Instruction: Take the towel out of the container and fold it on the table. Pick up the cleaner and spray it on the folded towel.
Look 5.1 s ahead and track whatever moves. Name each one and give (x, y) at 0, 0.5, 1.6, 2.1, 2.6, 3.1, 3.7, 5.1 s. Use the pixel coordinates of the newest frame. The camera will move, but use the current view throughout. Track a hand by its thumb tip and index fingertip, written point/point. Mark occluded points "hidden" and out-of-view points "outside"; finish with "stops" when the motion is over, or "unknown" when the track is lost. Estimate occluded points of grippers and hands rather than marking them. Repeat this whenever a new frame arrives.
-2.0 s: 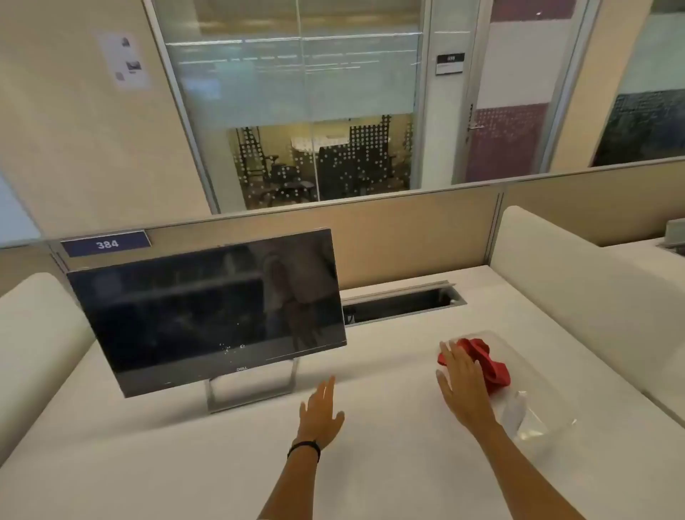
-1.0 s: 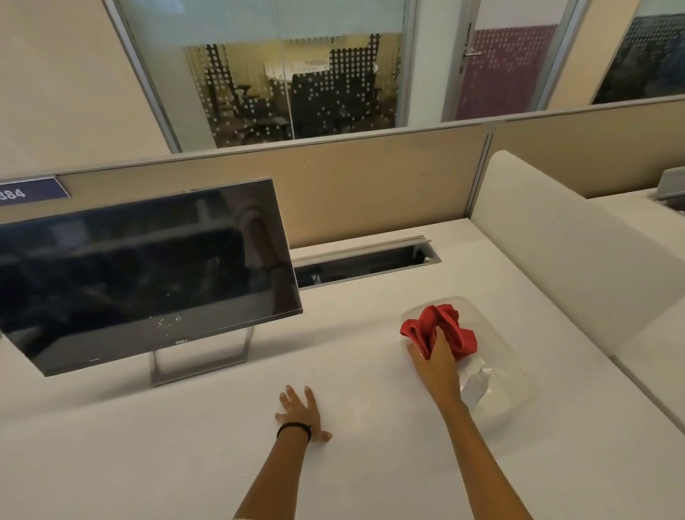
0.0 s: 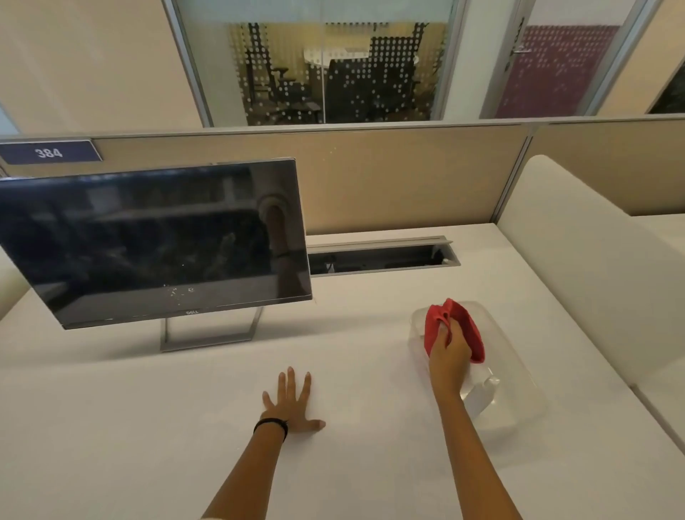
red towel: (454, 329) (444, 316) (401, 349) (345, 341) (341, 374) (341, 415) stops
small white spray bottle: (481, 398) (481, 398) (481, 398) (481, 398) (481, 398) (481, 398) (481, 398) (496, 364)
small clear bottle cap: (493, 382) (493, 382) (493, 382) (493, 382) (493, 382) (493, 382) hidden (525, 344)
left hand: (324, 424)/(305, 374) (340, 406)/(319, 369) (372, 328)/(377, 315) (300, 335)/(311, 325) (313, 380)/(308, 363) (262, 412)/(256, 399) (278, 437)/(247, 388) (279, 436)/(248, 388)
right hand: (446, 320)/(451, 314) (465, 296)/(465, 289) (418, 303)/(401, 303) (415, 338)/(415, 345) (381, 392)/(382, 381) (391, 381)/(389, 367) (481, 377)/(505, 353) (494, 356)/(524, 335)

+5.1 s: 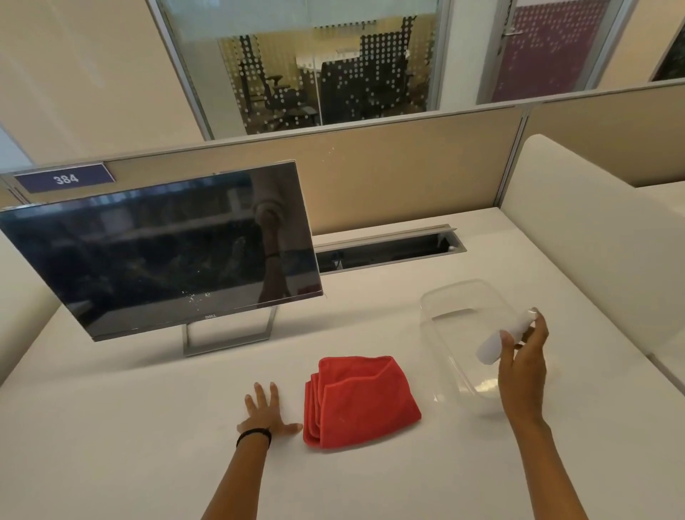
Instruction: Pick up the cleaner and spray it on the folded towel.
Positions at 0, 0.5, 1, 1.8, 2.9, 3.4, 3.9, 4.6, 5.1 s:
small white spray bottle: (503, 339) (424, 360) (417, 382) (415, 380) (412, 395) (411, 392) (416, 396) (421, 386) (418, 391)
small clear bottle cap: (530, 316) (406, 322) (380, 344) hidden hidden hidden hidden hidden hidden
left hand: (301, 426)/(268, 383) (372, 328)/(373, 313) (385, 347)/(391, 335) (282, 398)/(268, 400) (288, 404)/(271, 391) stops
right hand: (500, 331)/(528, 308) (417, 334)/(405, 319) (395, 355)/(382, 339) (392, 368)/(390, 338) (386, 380)/(389, 356) (397, 364)/(395, 356) (400, 371)/(398, 360) (407, 360)/(388, 343) (401, 366)/(398, 372)

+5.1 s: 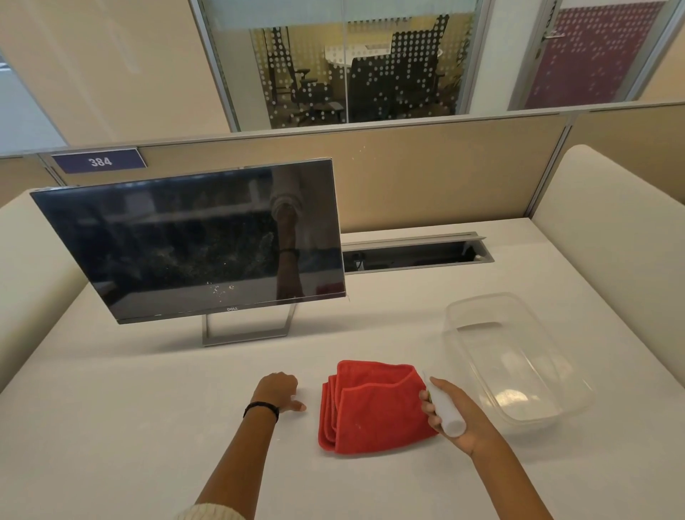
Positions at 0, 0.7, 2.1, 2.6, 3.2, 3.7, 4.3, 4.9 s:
small white spray bottle: (444, 407) (436, 402) (412, 397) (400, 387) (403, 380) (401, 393) (409, 403) (394, 390)
right hand: (427, 380)/(422, 386) (426, 370)/(412, 375) (404, 398)/(400, 372) (398, 394)/(392, 370) (404, 383)/(384, 357) (403, 394)/(383, 375) (403, 407)/(380, 379) (402, 384)/(375, 363)

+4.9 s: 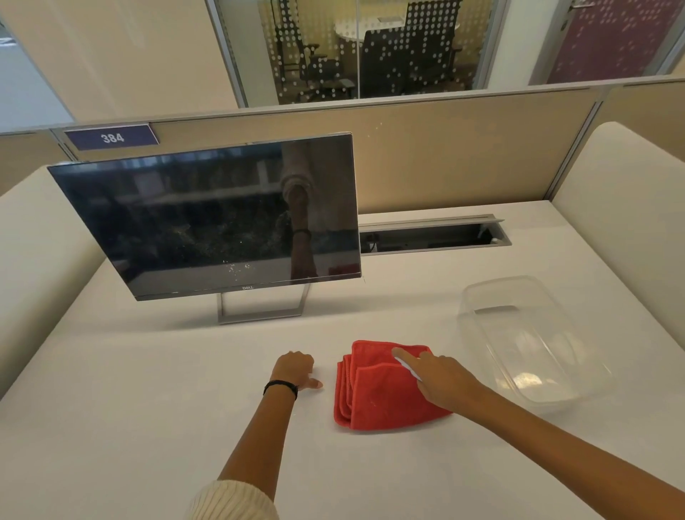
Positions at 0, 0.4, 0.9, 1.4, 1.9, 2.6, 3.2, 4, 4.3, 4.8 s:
small white spray bottle: (411, 370) (420, 373) (447, 383) (445, 405) (432, 401) (437, 383) (446, 375) (448, 329) (444, 331) (443, 334)
small clear bottle cap: hidden hidden hidden (346, 346) (406, 350) (423, 337) (443, 334) (453, 316) stops
left hand: (320, 381)/(304, 367) (320, 381)/(304, 368) (321, 367)/(303, 361) (352, 342)/(349, 350) (402, 342)/(409, 348) (427, 332)/(428, 325) (406, 326)/(404, 305) (325, 389)/(310, 352) (325, 389)/(309, 352) (326, 369)/(324, 358)
right hand: (418, 364)/(391, 344) (424, 368)/(402, 348) (427, 386)/(430, 354) (433, 403)/(431, 370) (420, 403)/(422, 377) (433, 378)/(426, 354) (436, 373)/(439, 350) (435, 333)/(445, 320) (429, 339)/(450, 316) (442, 371)/(445, 362)

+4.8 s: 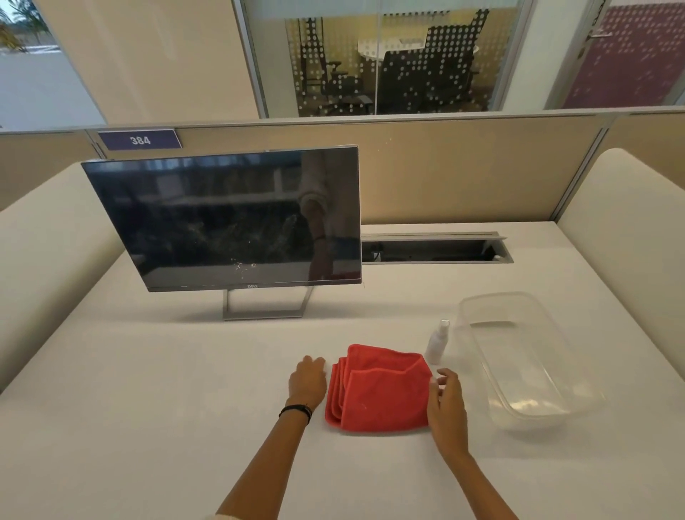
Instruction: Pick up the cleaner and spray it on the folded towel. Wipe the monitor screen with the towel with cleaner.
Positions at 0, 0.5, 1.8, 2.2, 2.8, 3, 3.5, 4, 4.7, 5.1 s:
red towel: (380, 389) (380, 395) (219, 316) (192, 314) (159, 304) (139, 290) (43, 225) (65, 179) (92, 214) (63, 195)
left hand: (320, 370)/(320, 359) (360, 385)/(342, 375) (234, 313)/(247, 309) (182, 295)/(201, 295) (143, 262)/(147, 241) (70, 198)/(78, 182) (58, 142)/(99, 157) (48, 138)/(97, 153) (68, 146)/(103, 158) (65, 154)/(101, 165)
right hand: (433, 379)/(437, 371) (410, 389)/(422, 376) (312, 337)/(292, 356) (244, 322)/(256, 309) (229, 273)/(244, 259) (221, 260)/(223, 261) (124, 217)/(147, 211) (118, 178)/(121, 152) (106, 228)/(99, 207) (132, 183)/(134, 161)

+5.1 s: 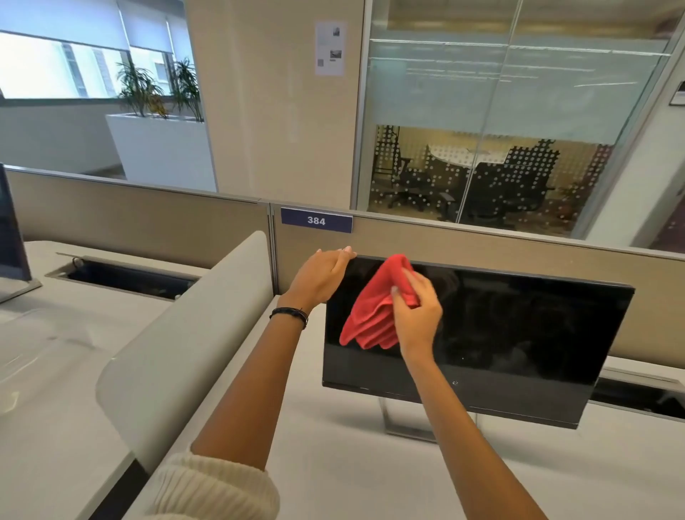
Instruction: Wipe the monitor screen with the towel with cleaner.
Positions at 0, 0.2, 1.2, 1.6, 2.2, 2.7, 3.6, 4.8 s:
red towel: (380, 303) (427, 293) (365, 321) (358, 328) (456, 269) (459, 285) (531, 317) (566, 415)
left hand: (344, 249)/(353, 259) (340, 254)/(352, 254) (338, 257)/(352, 251) (340, 260)/(353, 253) (356, 254)/(368, 249) (398, 261)/(399, 250) (411, 271)/(404, 258) (407, 273)/(403, 261)
right hand: (397, 287)/(404, 266) (441, 281)/(452, 265) (328, 323)/(333, 302) (328, 340)/(323, 327) (427, 279)/(419, 258) (433, 289)/(425, 275) (524, 312)/(521, 291) (584, 397)/(594, 391)

